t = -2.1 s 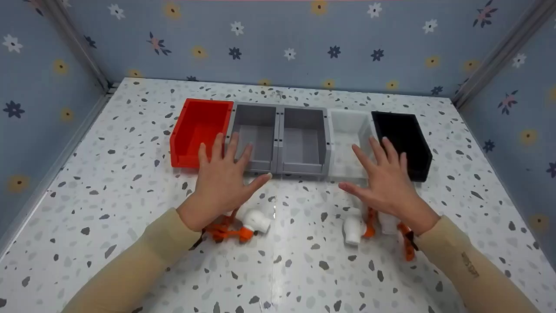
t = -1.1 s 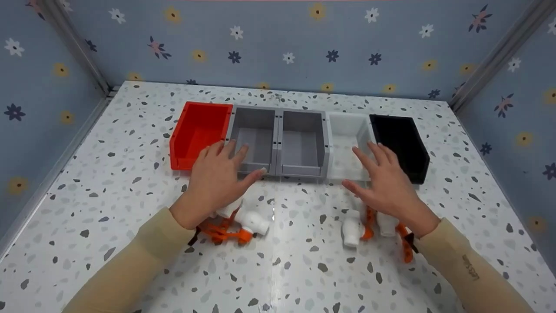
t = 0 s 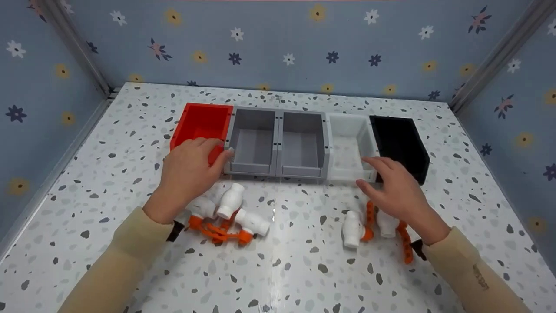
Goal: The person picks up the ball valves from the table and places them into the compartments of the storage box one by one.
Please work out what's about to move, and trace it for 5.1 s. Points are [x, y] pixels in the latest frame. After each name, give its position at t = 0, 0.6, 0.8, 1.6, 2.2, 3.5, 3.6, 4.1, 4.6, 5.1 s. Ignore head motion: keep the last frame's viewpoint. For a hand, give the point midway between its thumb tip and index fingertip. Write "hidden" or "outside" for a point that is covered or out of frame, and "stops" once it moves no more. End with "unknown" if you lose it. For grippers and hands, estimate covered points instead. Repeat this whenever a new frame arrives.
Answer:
white ball valve with orange handle: [393, 226] [393, 226] [393, 226] [393, 226] [393, 226] [393, 226] [390, 221] [391, 221] [393, 215] [395, 208]
left hand: [220, 147] [204, 142] [198, 140] [177, 134] [169, 135] stops
right hand: [353, 166] [360, 173] [363, 175] [374, 184] [381, 193] [375, 214] [375, 214] [377, 213] [380, 206] [381, 199]

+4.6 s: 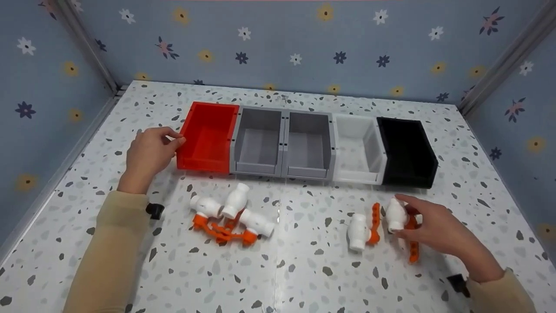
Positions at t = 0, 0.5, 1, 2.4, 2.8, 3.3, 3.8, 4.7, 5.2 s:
white ball valve with orange handle: [400, 218] [402, 211] [408, 201] [415, 175] [415, 168] [413, 159] [413, 152] [410, 141] [404, 138]
right hand: [386, 209] [387, 202] [392, 190] [401, 164] [400, 158] [398, 150] [397, 143] [395, 132] [388, 132]

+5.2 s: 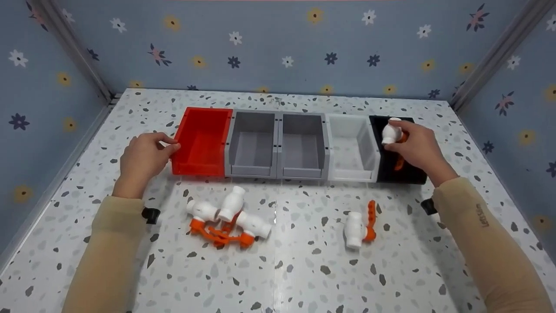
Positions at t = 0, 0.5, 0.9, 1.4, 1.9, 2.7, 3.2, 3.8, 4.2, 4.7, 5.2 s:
white ball valve with orange handle: [396, 136] [393, 139] [393, 142] [392, 143] [392, 145] stops
right hand: [381, 130] [378, 132] [377, 136] [377, 138] [377, 140] [378, 137] [379, 133] [376, 132] [374, 138] [373, 148] [369, 162]

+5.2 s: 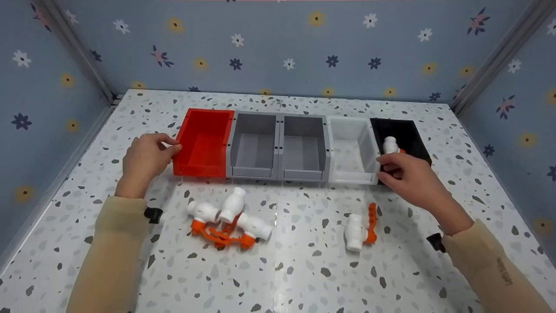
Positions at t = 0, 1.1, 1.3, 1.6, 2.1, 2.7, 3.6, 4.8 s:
white ball valve with orange handle: [360, 232] [360, 232] [360, 232] [360, 232] [359, 234] [359, 234] [358, 233] [360, 218]
right hand: [370, 165] [351, 206] [348, 214] [344, 223] [347, 231] [346, 233] [342, 231] [345, 216]

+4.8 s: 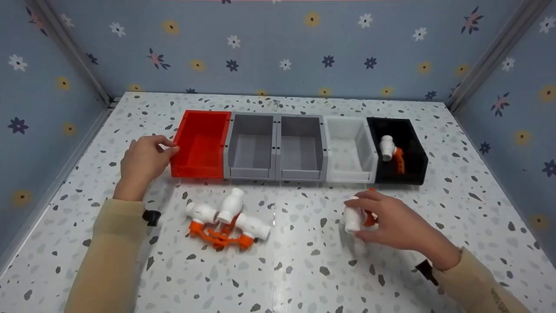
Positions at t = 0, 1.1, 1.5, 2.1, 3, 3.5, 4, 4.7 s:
white ball valve with orange handle: [358, 217] [363, 192] [364, 183] [360, 175] [352, 164] [350, 157] [348, 152] [347, 153]
right hand: [343, 215] [349, 191] [349, 183] [344, 173] [337, 161] [336, 154] [334, 147] [333, 149]

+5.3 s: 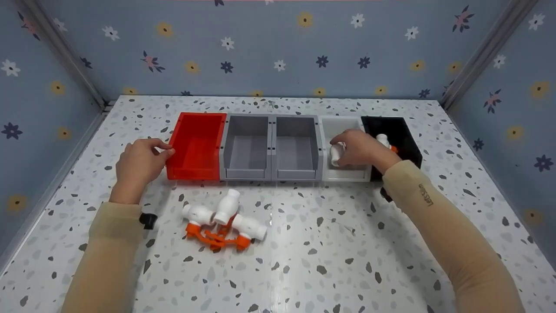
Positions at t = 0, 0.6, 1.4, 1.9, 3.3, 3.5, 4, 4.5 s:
right hand: [328, 150] [328, 153] [326, 150] [325, 146] [312, 155] [304, 163] [284, 182] [263, 204]

